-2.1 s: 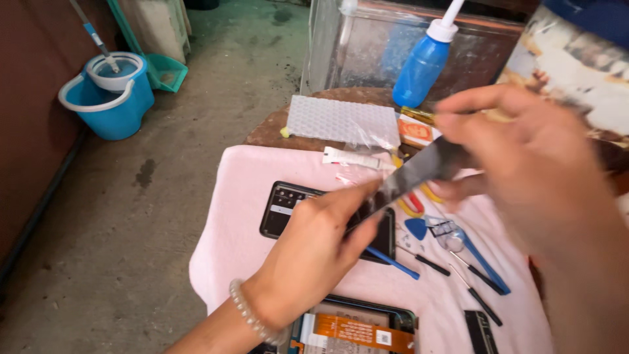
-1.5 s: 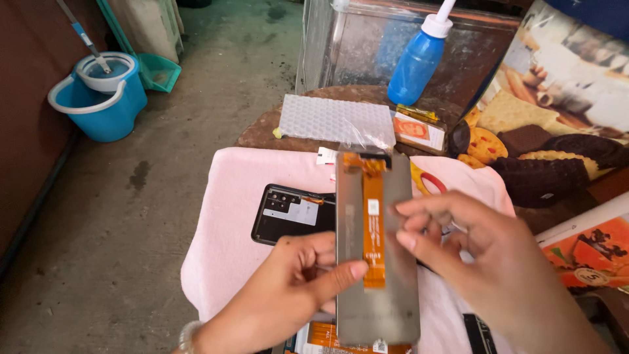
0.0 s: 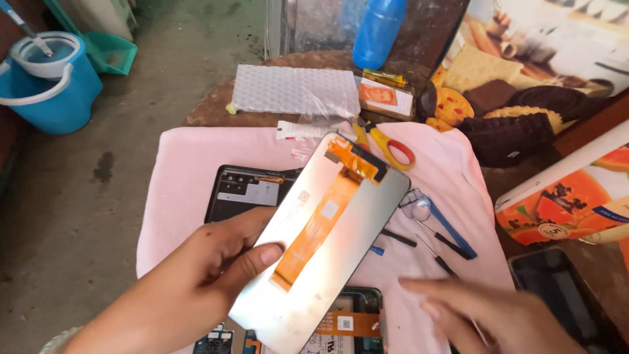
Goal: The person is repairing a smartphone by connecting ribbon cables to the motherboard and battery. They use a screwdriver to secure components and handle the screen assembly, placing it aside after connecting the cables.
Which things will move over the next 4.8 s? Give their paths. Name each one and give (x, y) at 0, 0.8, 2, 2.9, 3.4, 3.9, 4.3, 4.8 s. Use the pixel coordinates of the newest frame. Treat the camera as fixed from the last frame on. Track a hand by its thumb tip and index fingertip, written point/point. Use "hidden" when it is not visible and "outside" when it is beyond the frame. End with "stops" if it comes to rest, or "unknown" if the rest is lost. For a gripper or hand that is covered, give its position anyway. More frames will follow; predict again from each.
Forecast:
phone screen assembly with silver back: (319, 241) (324, 297) (297, 269) (295, 276) (270, 196) (275, 177) (270, 180) (270, 180)
opened smartphone body with battery: (314, 339) (314, 339) (314, 339) (314, 339) (314, 339) (314, 339) (314, 339) (282, 322)
orange ribbon cable: (332, 324) (332, 324) (332, 324) (332, 324) (332, 324) (326, 298) (361, 274) (395, 280)
left hand: (277, 257)/(295, 230) (274, 282)/(310, 257) (280, 227)/(289, 227) (286, 223)/(304, 243) (273, 229)/(259, 165) (276, 214)/(267, 143) (295, 293)/(287, 236) outside/(328, 280)
right hand: (436, 314)/(422, 288) (426, 334)/(416, 291) (359, 326)/(355, 258) (388, 307)/(400, 227) (378, 296)/(371, 252) (351, 319)/(344, 274) (375, 309)/(375, 258) (412, 285)/(397, 272)

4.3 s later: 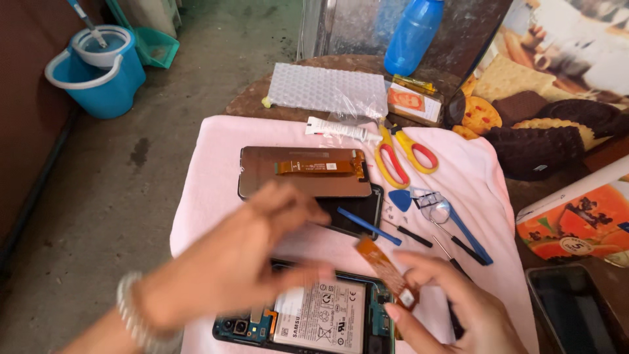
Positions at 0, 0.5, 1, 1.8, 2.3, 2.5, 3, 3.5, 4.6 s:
opened smartphone body with battery: (305, 311) (306, 306) (303, 309) (316, 314) (317, 316) (320, 319) (325, 310) (316, 312) (324, 308)
orange ribbon cable: (385, 271) (419, 282) (419, 289) hidden hidden hidden (379, 322) (349, 311) (348, 305)
left hand: (321, 280)/(316, 225) outside/(353, 273) outside/(349, 259) outside/(376, 283) outside/(376, 286) outside/(379, 289) outside/(380, 276) outside/(369, 272) outside/(361, 233)
right hand: (395, 310)/(399, 259) (434, 291)/(419, 277) (434, 291)/(418, 274) (419, 316)/(408, 315) (419, 315)/(405, 296) (417, 318)/(402, 294) (450, 285)/(434, 268) (421, 331)/(416, 290) outside/(408, 326)

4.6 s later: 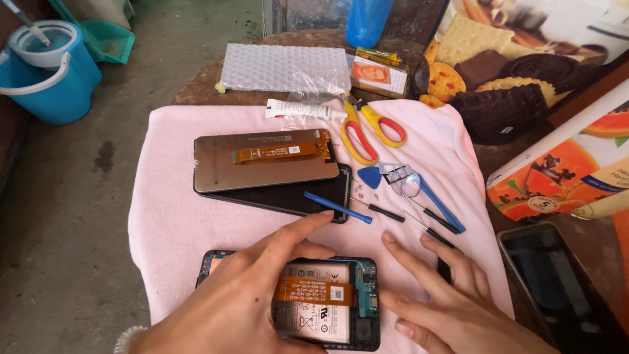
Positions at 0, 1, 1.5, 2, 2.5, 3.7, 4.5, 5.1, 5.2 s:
opened smartphone body with battery: (287, 299) (290, 299) (287, 297) (274, 302) (290, 304) (285, 306) (294, 306) stops
orange ribbon cable: (314, 292) (317, 294) (310, 292) (292, 295) (299, 297) stops
left hand: outside/(325, 216) outside/(333, 223) outside/(324, 229) (275, 328)/(292, 250) outside/(265, 249) outside/(276, 273) outside/(281, 279) outside/(318, 271) outside/(321, 271)
right hand: (399, 332)/(386, 302) (398, 342)/(379, 286) (402, 340)/(388, 267) (361, 352)/(366, 251) (379, 337)/(380, 251) outside/(384, 247) (372, 332)/(359, 284) (388, 318)/(359, 285) (394, 314)/(360, 282)

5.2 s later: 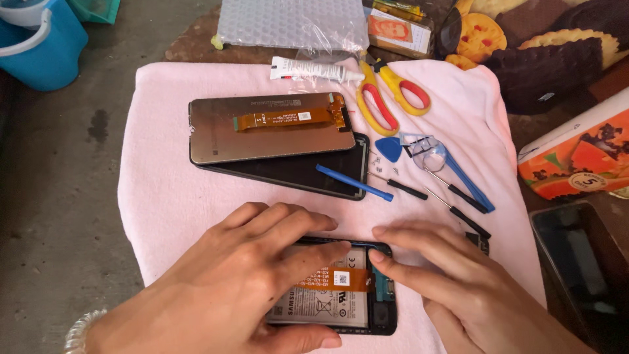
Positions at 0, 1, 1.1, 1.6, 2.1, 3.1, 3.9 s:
opened smartphone body with battery: (307, 285) (296, 281) (294, 286) (300, 286) (295, 282) stops
orange ribbon cable: (320, 277) (358, 284) (354, 289) (357, 290) (355, 289) (355, 286) hidden
left hand: (326, 343)/(340, 252) outside/(351, 267) outside/(355, 266) outside/(359, 268) (370, 333)/(357, 272) (359, 343)/(359, 261) (371, 353)/(327, 299)
right hand: (416, 298)/(379, 264) (410, 291)/(378, 262) (440, 287)/(391, 261) (421, 291)/(401, 261) (385, 341)/(390, 237) (383, 342)/(413, 221) (385, 344)/(414, 221)

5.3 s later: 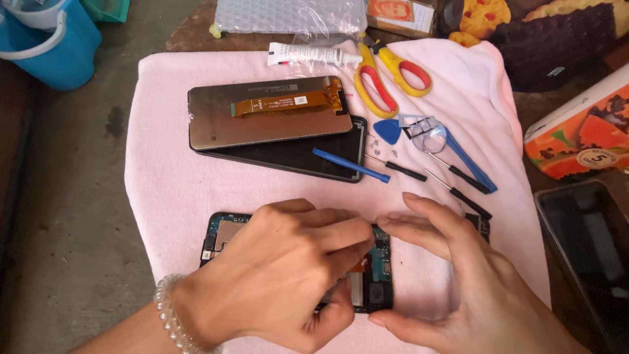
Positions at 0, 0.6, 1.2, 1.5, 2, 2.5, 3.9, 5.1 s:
orange ribbon cable: (358, 265) (271, 250) (272, 250) hidden hidden hidden hidden hidden
left hand: (331, 300)/(352, 254) (350, 328)/(326, 291) (344, 314)/(333, 290) (350, 319)/(337, 290) (352, 288)/(343, 263) (354, 311)/(356, 261) (347, 321)/(344, 278) (348, 300)/(347, 262)
right hand: (382, 323)/(414, 199) (384, 327)/(409, 201) (384, 329)/(406, 201) (382, 328)/(407, 200) (381, 325)/(412, 199) (384, 326)/(419, 199) (386, 329)/(433, 197) (379, 320)/(422, 196)

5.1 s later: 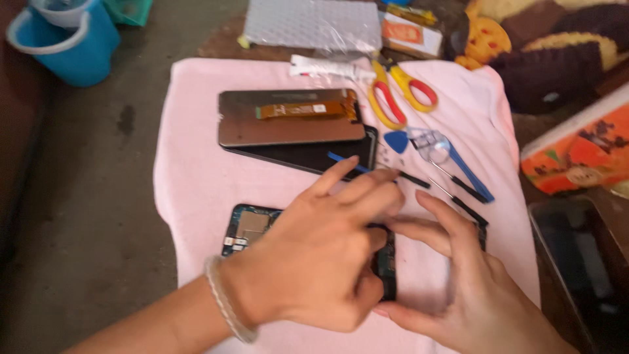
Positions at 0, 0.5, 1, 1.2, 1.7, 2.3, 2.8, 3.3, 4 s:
opened smartphone body with battery: (309, 253) (306, 258) (287, 261) (289, 261) (293, 266) (299, 269) (311, 269) (306, 270) (313, 271)
orange ribbon cable: hidden (328, 253) (296, 253) (295, 253) (303, 259) (304, 262) (313, 266) (289, 264) hidden
left hand: (365, 287)/(364, 254) (269, 317)/(282, 187) (252, 308)/(268, 203) (247, 306)/(261, 209) (254, 311)/(263, 213) (265, 321)/(266, 228) (265, 314)/(264, 238) (260, 306)/(259, 244) (246, 295)/(258, 246)
right hand: (387, 314)/(433, 201) (359, 296)/(355, 241) (310, 280)/(300, 252) (307, 277)/(300, 256) (310, 277)/(298, 257) (314, 288)/(301, 264) (338, 298)/(314, 266) (320, 300)/(304, 267) (334, 303)/(319, 275)

